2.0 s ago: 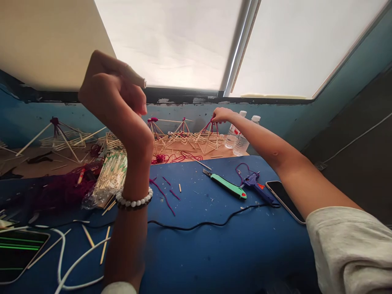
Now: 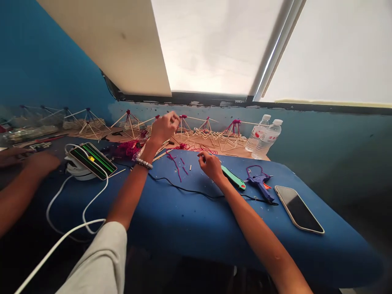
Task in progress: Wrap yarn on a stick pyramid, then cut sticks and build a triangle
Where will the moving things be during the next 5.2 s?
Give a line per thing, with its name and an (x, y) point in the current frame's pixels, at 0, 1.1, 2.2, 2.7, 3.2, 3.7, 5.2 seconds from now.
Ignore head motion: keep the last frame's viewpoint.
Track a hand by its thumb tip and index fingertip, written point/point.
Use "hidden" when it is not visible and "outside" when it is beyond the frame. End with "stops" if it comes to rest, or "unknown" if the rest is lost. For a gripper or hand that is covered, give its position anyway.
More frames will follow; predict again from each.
bundle of wooden sticks: hidden hidden (164, 145) (189, 166) (176, 143) (185, 154) (193, 159)
left hand: (174, 121)/(177, 122) (160, 154)/(159, 150) (160, 145)/(163, 151) (187, 168)/(190, 178) (179, 132)/(184, 135) (188, 152)/(191, 157) (195, 164)/(203, 169)
right hand: (201, 157)/(198, 156) (197, 161)/(194, 160) (196, 164)/(192, 164) (186, 160)/(187, 162) (201, 163)/(200, 151) (184, 170)/(187, 174) (187, 177)/(186, 182)

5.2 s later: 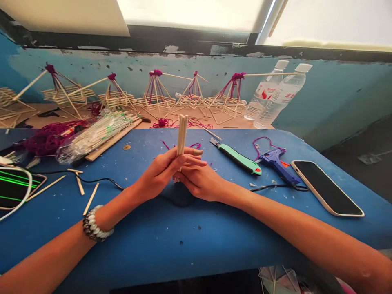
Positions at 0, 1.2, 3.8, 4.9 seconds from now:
bundle of wooden sticks: (181, 145) (184, 152) (170, 157) (168, 146)
black marker: hidden hidden (58, 153) (203, 143)
left hand: (189, 157)/(203, 161) (188, 161)/(204, 166) (164, 135)/(176, 138) (178, 151)/(187, 147)

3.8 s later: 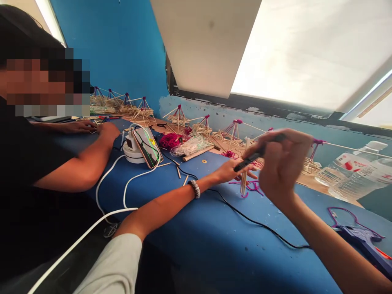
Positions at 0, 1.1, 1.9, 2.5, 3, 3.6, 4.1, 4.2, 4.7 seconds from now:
bundle of wooden sticks: (244, 178) (254, 169) (225, 133) (224, 131) (226, 132) (226, 134) (224, 134) (225, 135) (230, 138)
black marker: (258, 154) (282, 178) (273, 165) (245, 167) (257, 177) (268, 176) (246, 164) (239, 166) (268, 183)
long magenta yarn scrap: (238, 185) (238, 185) (238, 185) (238, 185) (233, 183) (262, 180) hidden hidden hidden
left hand: (249, 161)/(253, 167) (265, 175)/(265, 176) (232, 136)/(238, 135) (231, 133)/(236, 134) (233, 135)/(237, 135) (233, 137)/(237, 137) (230, 136)/(234, 137) (232, 136)/(235, 137) (236, 141)/(239, 142)
right hand: (266, 144)/(262, 139) (274, 172)/(262, 173) (258, 166)/(260, 171) (245, 168)/(243, 168) (251, 182)/(251, 183) (262, 183)/(266, 184) (240, 166)/(242, 168) (232, 171)/(234, 173) (246, 182)/(247, 187)

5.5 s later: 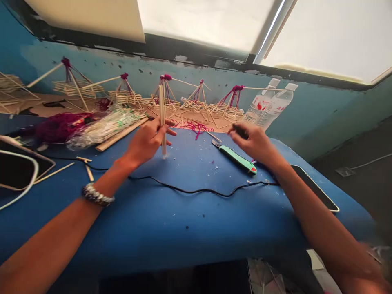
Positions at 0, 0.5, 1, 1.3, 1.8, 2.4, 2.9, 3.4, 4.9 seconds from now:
bundle of wooden sticks: (163, 121) (166, 119) (168, 116) (175, 126) (180, 132) (187, 139) (207, 147) (214, 169) (171, 152)
black marker: (241, 131) (266, 133) (243, 141) (236, 144) (245, 148) (217, 157) (211, 166) hidden (237, 145)
green utility knife: (236, 158) (246, 134) (233, 142) (214, 149) stops
right hand: (227, 137)/(230, 139) (248, 136)/(253, 136) (229, 148)/(237, 148) (225, 144)/(222, 145) (249, 127)/(230, 134) (212, 158)/(204, 161) (207, 170)/(206, 143) (211, 171)/(207, 171) (231, 142)/(224, 140)

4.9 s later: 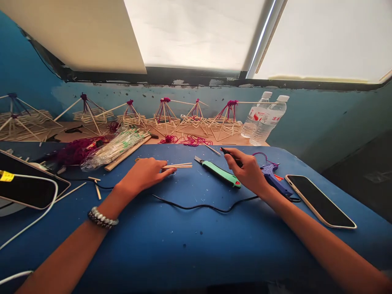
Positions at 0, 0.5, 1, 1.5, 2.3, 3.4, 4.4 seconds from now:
bundle of wooden sticks: (171, 167) (189, 159) (184, 159) (197, 160) (192, 154) (198, 168) (195, 155)
black marker: (233, 158) (228, 154) (229, 156) (219, 159) (237, 143) (228, 159) (230, 146)
left hand: (175, 169)/(161, 174) (189, 166)/(193, 176) (190, 160)/(198, 169) (195, 170)/(203, 171) (194, 164)/(199, 167) (202, 177)/(212, 180) (184, 162)/(183, 171)
right hand: (226, 156)/(221, 152) (230, 157)/(225, 159) (214, 157)/(209, 148) (196, 150)/(197, 155) (220, 127)/(208, 133) (204, 151)/(201, 140) (205, 146)/(214, 146)

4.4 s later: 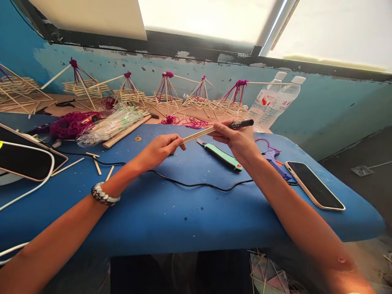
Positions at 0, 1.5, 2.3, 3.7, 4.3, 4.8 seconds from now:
bundle of wooden sticks: (199, 134) (200, 138) (198, 143) stops
black marker: (238, 126) (226, 137) (256, 141) (221, 166) stops
left hand: (187, 141)/(185, 151) (210, 153)/(213, 152) (207, 154)/(215, 155) (209, 152)/(215, 158) stops
right hand: (211, 125)/(219, 126) (196, 138)/(204, 130) (267, 147)/(244, 126) (208, 165)/(213, 165) (207, 165)/(212, 165) (209, 161)/(213, 164)

